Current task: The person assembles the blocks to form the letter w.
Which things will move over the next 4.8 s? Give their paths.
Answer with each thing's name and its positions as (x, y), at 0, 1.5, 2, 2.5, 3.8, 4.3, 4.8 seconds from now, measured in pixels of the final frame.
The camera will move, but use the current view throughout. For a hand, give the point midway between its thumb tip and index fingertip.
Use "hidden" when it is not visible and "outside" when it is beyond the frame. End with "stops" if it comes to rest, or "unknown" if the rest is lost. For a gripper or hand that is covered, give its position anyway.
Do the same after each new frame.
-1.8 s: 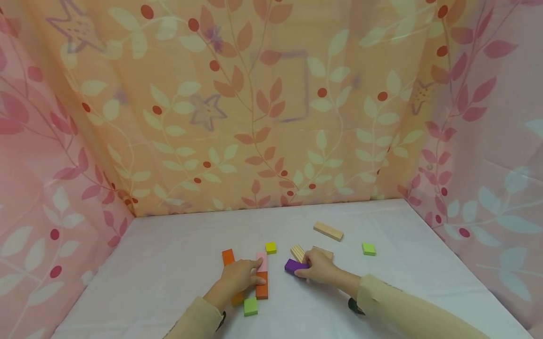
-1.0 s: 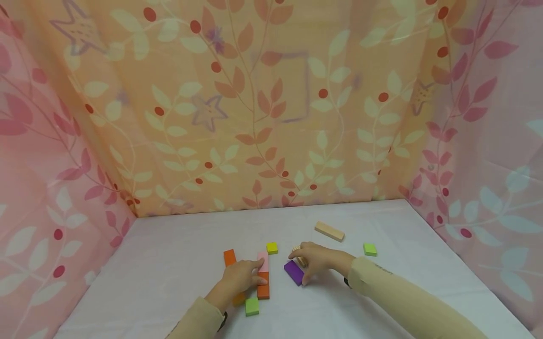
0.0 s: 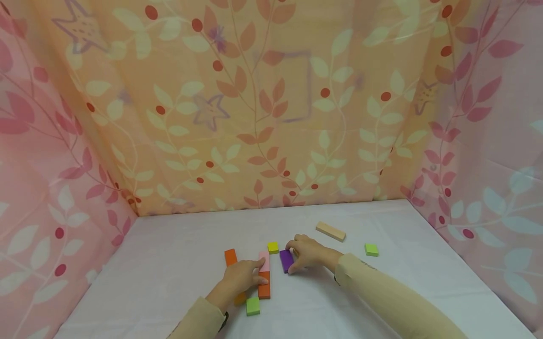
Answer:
striped wooden block: hidden (302, 254) (303, 259) (304, 262) (297, 285) (293, 282) (292, 282)
right hand: (286, 264) (303, 258) (304, 261) (305, 267) (298, 289) (294, 287) (295, 285)

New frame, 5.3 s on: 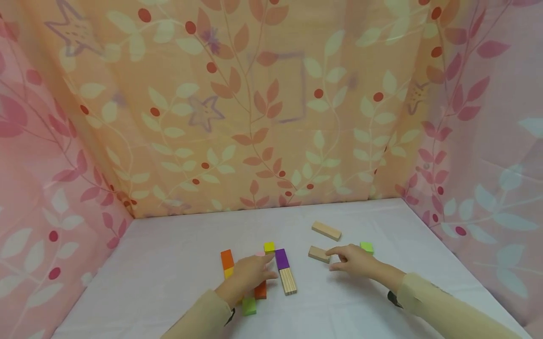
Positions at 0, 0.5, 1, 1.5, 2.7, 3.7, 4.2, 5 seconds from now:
light green square block: (367, 248) (367, 248) (367, 248) (357, 256) (328, 285) (304, 297) stops
left hand: (275, 269) (287, 271) stops
right hand: (327, 263) (359, 244) (366, 252) (356, 260) (327, 292) (302, 304) (306, 294) (327, 259)

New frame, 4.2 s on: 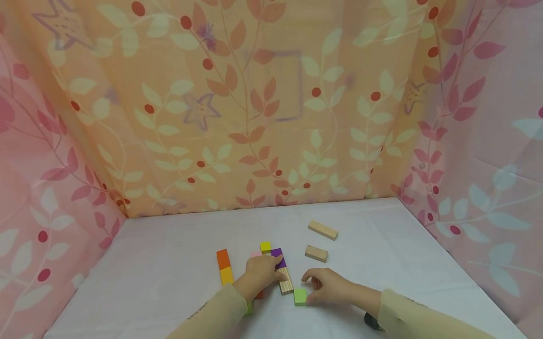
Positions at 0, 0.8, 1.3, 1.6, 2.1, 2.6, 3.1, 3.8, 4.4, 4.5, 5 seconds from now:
short plain wooden block: (316, 253) (316, 253) (316, 253) (316, 251) (319, 272) (320, 276) (320, 276) (313, 274) (311, 277) stops
right hand: (303, 294) (324, 259) (323, 261) (321, 256) (324, 270) (321, 272) (320, 284) (312, 281) (310, 284) (311, 284) (318, 262)

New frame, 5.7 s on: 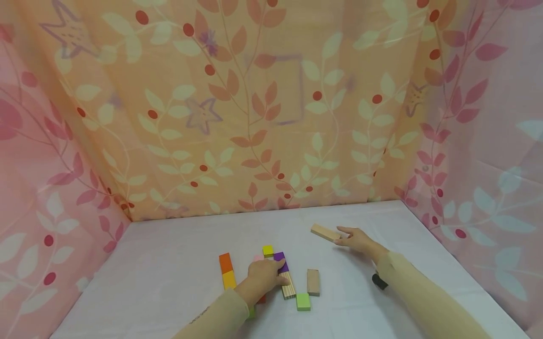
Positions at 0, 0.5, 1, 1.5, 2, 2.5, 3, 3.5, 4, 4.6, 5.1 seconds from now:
short plain wooden block: (314, 282) (314, 282) (314, 282) (314, 282) (314, 282) (314, 282) (314, 282) (313, 282) (332, 273) (340, 276) (340, 276)
right hand: (336, 236) (333, 239) (335, 241) (340, 235) (339, 238) (341, 244) (319, 268) (311, 281) (334, 274) (341, 244) (340, 244)

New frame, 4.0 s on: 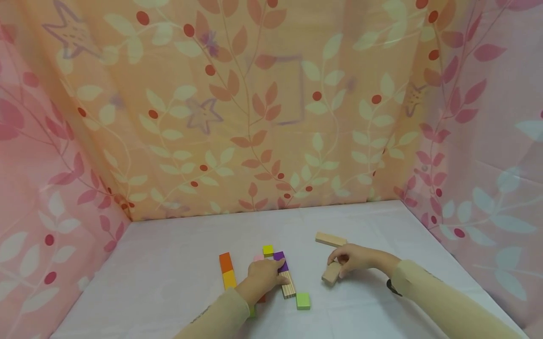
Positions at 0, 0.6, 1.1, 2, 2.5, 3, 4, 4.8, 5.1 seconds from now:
long plain wooden block: (332, 240) (332, 240) (330, 240) (320, 261) (315, 270) (314, 276) stops
right hand: (333, 274) (341, 244) (340, 244) (323, 251) (316, 262) (315, 267) (316, 267) (342, 272) (344, 274)

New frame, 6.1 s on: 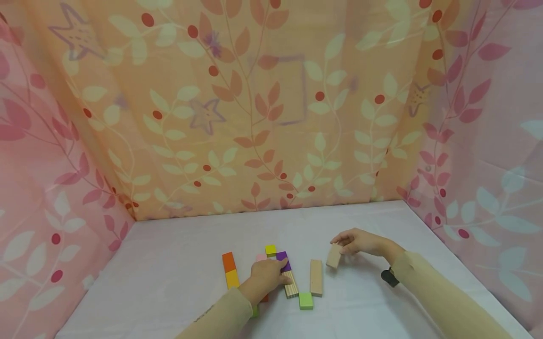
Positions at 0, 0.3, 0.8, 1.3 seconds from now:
short plain wooden block: (334, 255) (331, 248) (327, 244) (324, 245)
right hand: (336, 250) (332, 242) (329, 237) (325, 239)

